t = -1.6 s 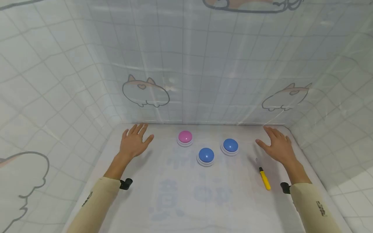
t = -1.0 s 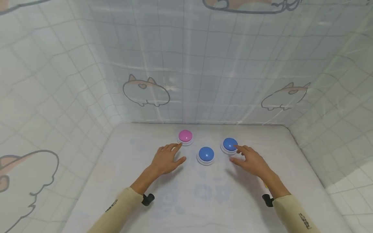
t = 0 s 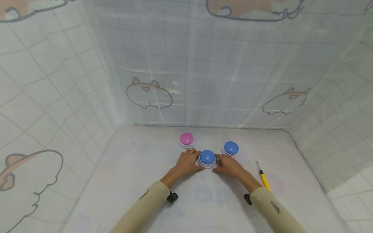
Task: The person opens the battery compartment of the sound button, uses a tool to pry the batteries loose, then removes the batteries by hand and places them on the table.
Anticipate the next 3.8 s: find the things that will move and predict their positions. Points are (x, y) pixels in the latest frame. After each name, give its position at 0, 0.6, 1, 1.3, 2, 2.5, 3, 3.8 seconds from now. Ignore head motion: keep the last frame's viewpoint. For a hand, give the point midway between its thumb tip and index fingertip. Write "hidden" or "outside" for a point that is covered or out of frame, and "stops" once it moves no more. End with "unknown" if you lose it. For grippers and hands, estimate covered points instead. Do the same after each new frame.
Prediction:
left hand: (197, 162) (197, 162) (195, 159) (194, 158) (191, 156) stops
right hand: (208, 165) (207, 164) (206, 162) (205, 162) (206, 159) (206, 159) (207, 157) (206, 155)

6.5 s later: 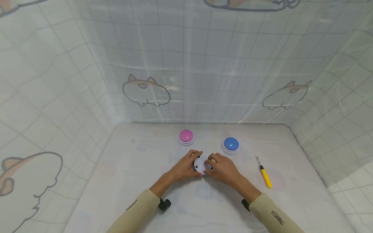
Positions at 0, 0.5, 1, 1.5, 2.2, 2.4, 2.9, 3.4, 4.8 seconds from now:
small white battery cover: hidden hidden hidden hidden hidden (201, 167) (202, 167) (204, 167) (245, 165)
right hand: (200, 169) (199, 170) (199, 170) (199, 169) (199, 170) (199, 170) (200, 172) (200, 171) (243, 169)

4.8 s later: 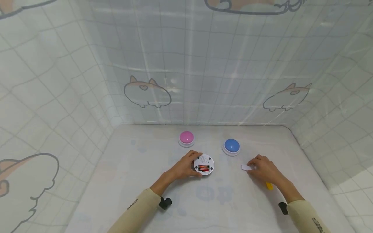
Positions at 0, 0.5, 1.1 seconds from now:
right hand: (244, 171) (244, 171) (258, 167)

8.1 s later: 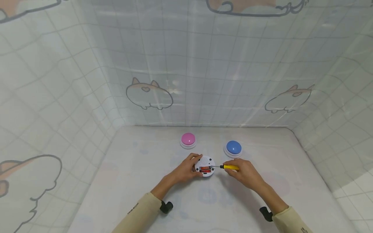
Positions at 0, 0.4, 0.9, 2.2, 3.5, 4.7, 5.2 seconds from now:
yellow-handled screwdriver: (226, 167) (227, 165) (227, 166) (223, 171) (222, 172) (220, 171) (217, 170)

